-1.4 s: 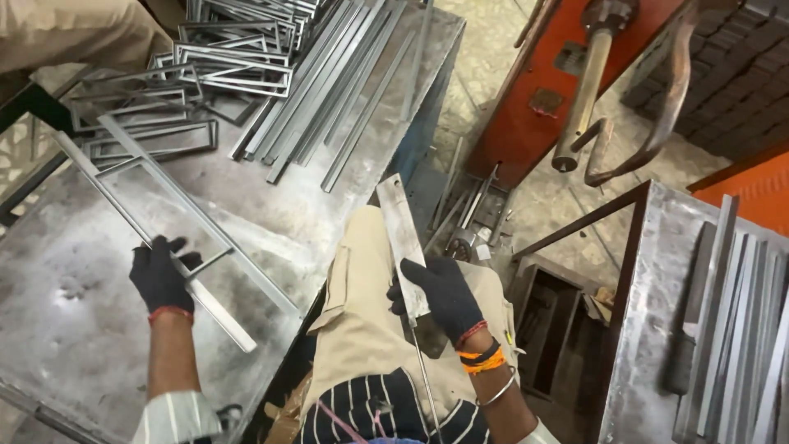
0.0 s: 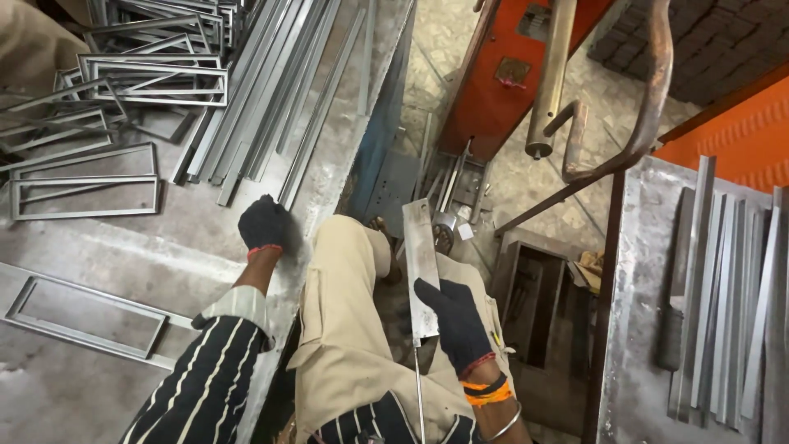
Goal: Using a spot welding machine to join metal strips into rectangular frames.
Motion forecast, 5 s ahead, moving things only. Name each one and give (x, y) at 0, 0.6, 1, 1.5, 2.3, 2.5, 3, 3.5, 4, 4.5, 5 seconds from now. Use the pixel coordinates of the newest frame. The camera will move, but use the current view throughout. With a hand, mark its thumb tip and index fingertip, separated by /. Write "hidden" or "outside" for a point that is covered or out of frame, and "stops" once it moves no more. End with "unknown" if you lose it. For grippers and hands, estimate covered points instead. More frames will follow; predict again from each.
flat metal plate with rod: (420, 268) (408, 280) (432, 274) (481, 276) (563, 202) (556, 209) (471, 260) (400, 249) (377, 257) (387, 259) (396, 253)
long metal angle strip: (320, 113) (312, 212) (374, 156) (477, 188) (571, 262) (572, 274) (483, 300) (399, 312) (361, 323) (375, 319) (383, 315)
rectangular metal frame with one long rail: hidden hidden hidden hidden hidden hidden (129, 294) (129, 294) (101, 282) (175, 296) (176, 275)
left hand: (276, 204)/(272, 207) (264, 272)/(289, 259) (377, 217)/(382, 211) (453, 222)/(456, 222) (491, 294)/(499, 312) (493, 304)/(496, 313) (450, 212)/(460, 218) (374, 205)/(393, 212) (245, 247)/(197, 244) (221, 275)/(217, 260) (205, 237)/(214, 225)
right hand: (420, 286)/(410, 295) (409, 299)/(399, 309) (428, 303)/(423, 292) (476, 301)/(473, 284) (542, 232)/(570, 220) (540, 243)/(563, 230) (477, 283)/(488, 275) (416, 307)/(385, 331) (413, 294)/(378, 328) (425, 294)/(387, 325) (433, 293)/(393, 326)

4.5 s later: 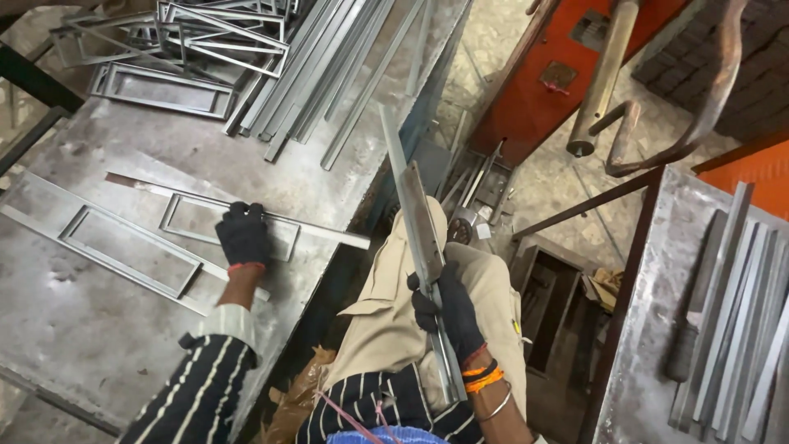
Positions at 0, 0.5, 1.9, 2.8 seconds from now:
flat metal plate with rod: (422, 222) (431, 216) (446, 215) (515, 202)
long metal angle strip: (420, 253) (427, 248) (438, 250) (497, 235)
rectangular metal frame with one long rail: (229, 223) (237, 200) (328, 185) (549, 225)
left hand: (259, 223)/(257, 208) (251, 183)/(260, 173) (316, 139)/(314, 147) (464, 143)/(467, 149)
right hand: (453, 259)/(413, 284) (462, 258)/(419, 284) (467, 260)/(425, 283) (511, 267)/(489, 287)

